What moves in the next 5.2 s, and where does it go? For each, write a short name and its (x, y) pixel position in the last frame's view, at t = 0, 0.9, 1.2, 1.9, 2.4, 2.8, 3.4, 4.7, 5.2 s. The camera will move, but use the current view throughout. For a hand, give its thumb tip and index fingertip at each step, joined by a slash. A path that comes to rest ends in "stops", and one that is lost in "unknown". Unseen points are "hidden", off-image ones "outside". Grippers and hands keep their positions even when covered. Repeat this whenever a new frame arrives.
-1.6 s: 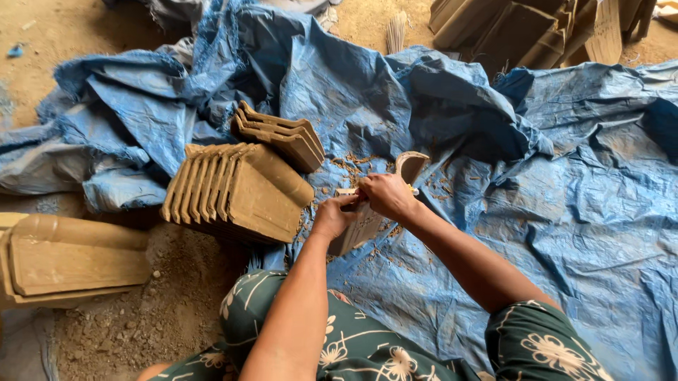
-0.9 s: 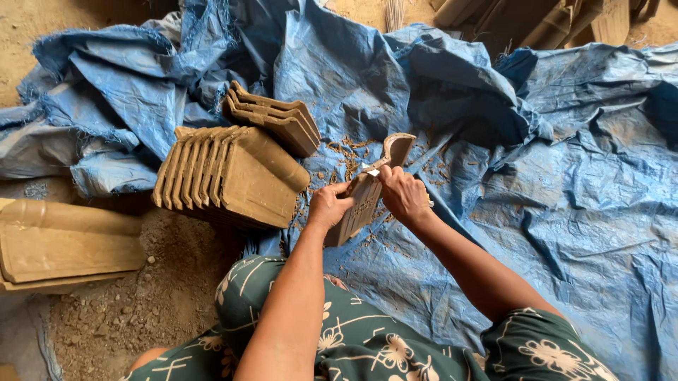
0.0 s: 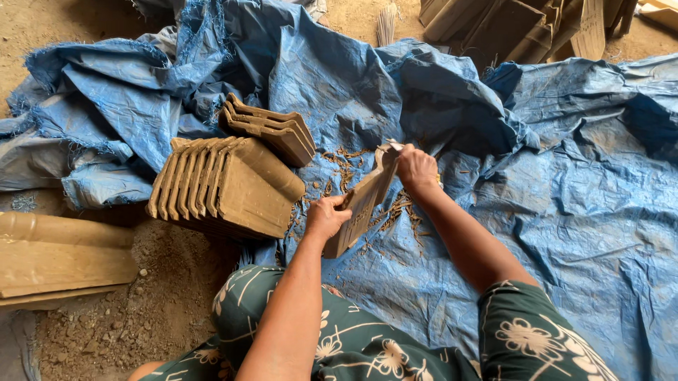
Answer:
small trimming knife: (398, 148) (356, 195) (351, 211) (352, 218) (364, 200) (390, 163) (373, 255) (265, 87) (239, 101)
clay roof tile: (363, 203) (363, 196) (365, 198) (367, 199) (363, 202) (362, 204) (362, 196) (259, 91) (273, 97)
clay roof tile: (64, 254) (64, 254) (64, 254) (64, 254) (64, 254) (64, 254) (64, 254) (49, 250) (48, 252)
left hand: (353, 214)/(348, 199) (349, 208)/(350, 199) (346, 209)/(345, 180) (343, 215)/(341, 179) (354, 215)/(354, 190) (350, 213)/(351, 197) (357, 188)/(351, 182) (43, 282)/outside (51, 275)/(13, 269)
right hand: (401, 157)/(404, 162) (356, 198)/(366, 209) (348, 214)/(360, 223) (348, 216)/(348, 227) (370, 207)/(374, 207) (398, 162)/(402, 164) (379, 225)/(372, 238) (272, 90)/(276, 90) (236, 110)/(233, 103)

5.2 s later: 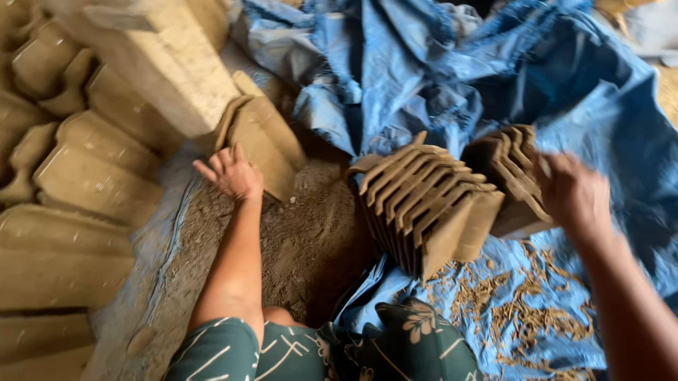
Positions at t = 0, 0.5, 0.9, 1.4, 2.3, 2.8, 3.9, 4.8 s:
small trimming knife: (545, 165) (564, 258) (585, 355) outside (577, 361) (596, 362) outside outside
clay roof tile: (265, 148) (285, 156) (296, 257) outside outside outside outside outside
left hand: (253, 166)/(239, 145) (265, 147)/(260, 153) (293, 210)/(288, 184) outside (574, 354)/(570, 331) (584, 367)/(579, 336) outside/(602, 365) outside/(598, 357)

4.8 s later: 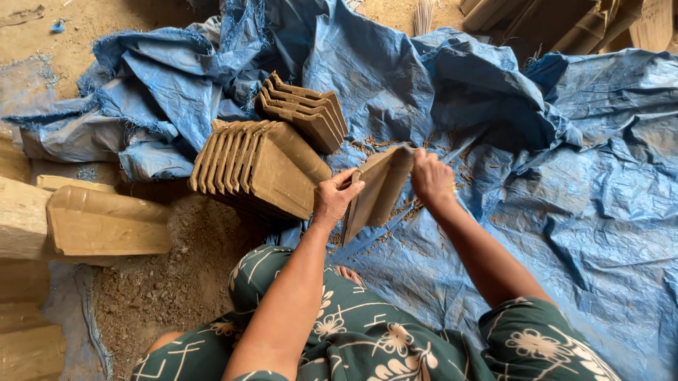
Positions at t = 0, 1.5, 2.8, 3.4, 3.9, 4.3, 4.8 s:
small trimming knife: (413, 151) (423, 172) (429, 204) (400, 230) (407, 182) (399, 175) (395, 178)
clay roof tile: (376, 190) (363, 200) (365, 201) (358, 219) (384, 199) (383, 201) (390, 198)
left hand: (365, 186)/(357, 172) (334, 198)/(348, 190) (318, 192)/(336, 184) (334, 177)/(330, 193) (366, 207)/(372, 196) (358, 209)/(370, 196) (356, 208)/(365, 198)
right hand: (419, 169)/(417, 169) (419, 189)/(425, 190) (433, 216)/(436, 217) (384, 240)/(391, 236) (406, 191)/(411, 194) (408, 192)/(403, 191) (443, 189)/(442, 189)

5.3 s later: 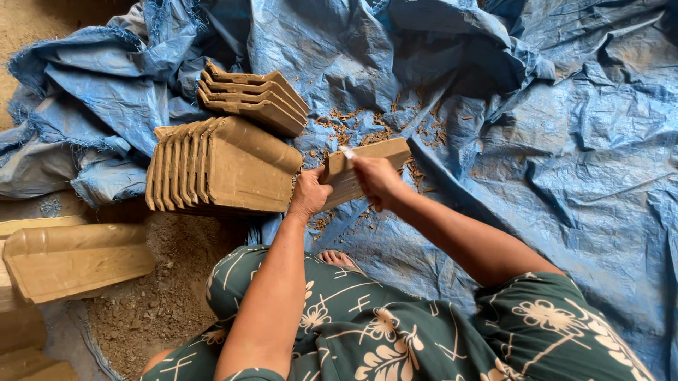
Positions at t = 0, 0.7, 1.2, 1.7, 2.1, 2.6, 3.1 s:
small trimming knife: (351, 156) (394, 160) (416, 162) (399, 157) (384, 153) (361, 147) (405, 93)
clay roof tile: (358, 173) (373, 166) (357, 173) (349, 168) (353, 176) (361, 173) (369, 160)
left hand: (327, 191)/(336, 180) (329, 192)/(335, 186) (318, 193)/(322, 181) (298, 206)/(293, 192) (343, 182)/(342, 169) (352, 180)/(352, 170) (357, 177)/(354, 164)
right hand: (352, 159)/(360, 177) (323, 181)/(330, 189) (401, 168)/(412, 160) (356, 150)/(361, 135) (340, 160)/(346, 157) (378, 150)/(381, 153) (417, 103)/(420, 106)

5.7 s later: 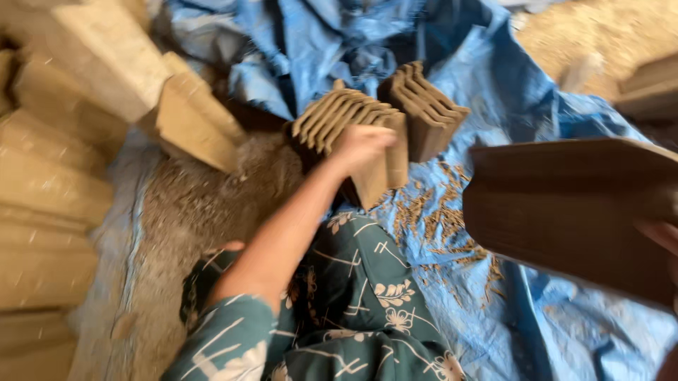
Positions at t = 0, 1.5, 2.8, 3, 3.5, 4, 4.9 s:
small trimming knife: hidden (361, 70) (452, 180) (465, 195) (510, 189) (515, 193) (477, 192)
clay roof tile: (577, 217) (438, 86) stops
clay roof tile: (198, 124) (192, 145) (470, 214) (482, 215) (494, 222) (489, 233) (497, 218)
left hand: (387, 141)/(390, 134) (168, 112)/(149, 111) (451, 192)/(448, 176) (465, 198)/(463, 177) (478, 214)/(474, 189) (479, 220)/(477, 195) (470, 205)/(471, 187)
right hand: (613, 216)/(620, 221) (355, 88)/(356, 73) (504, 198)/(514, 193) (476, 211)/(476, 208) (514, 209)/(510, 208) (517, 206)/(515, 207) (476, 197)/(461, 216)

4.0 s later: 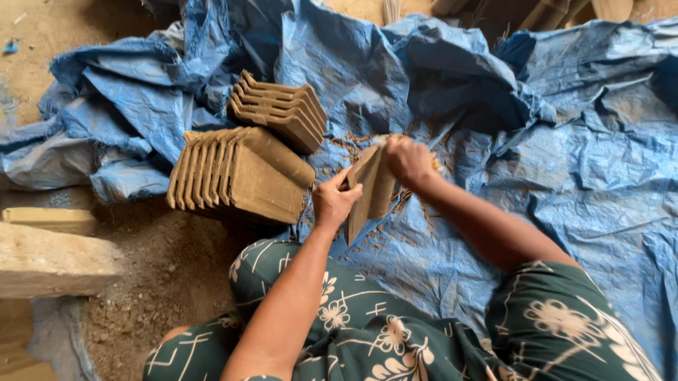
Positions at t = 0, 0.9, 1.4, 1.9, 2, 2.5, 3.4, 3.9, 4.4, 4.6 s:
small trimming knife: (385, 141) (352, 160) (346, 185) (414, 133) (403, 137) (384, 167) (402, 183) (405, 185) (414, 176) (380, 186)
clay roof tile: (370, 190) (369, 174) (369, 184) (370, 184) (369, 181) (360, 192) (359, 199) (357, 194) (355, 197) (349, 200)
left hand: (359, 184)/(348, 164) (346, 176)/(341, 160) (346, 179)/(342, 161) (349, 178)/(343, 161) (349, 179)/(344, 161) (335, 190)/(339, 173) (347, 191)/(357, 182) (347, 189)/(354, 185) (339, 187)/(350, 181) (334, 187)/(345, 180)
right hand: (392, 150)/(392, 152) (354, 164)/(353, 186) (346, 175)/(356, 193) (422, 146)/(420, 144) (414, 156)/(411, 153) (385, 182)/(392, 179) (411, 190)/(409, 188) (408, 201)/(407, 200) (411, 194)/(408, 193) (394, 199)/(390, 197)

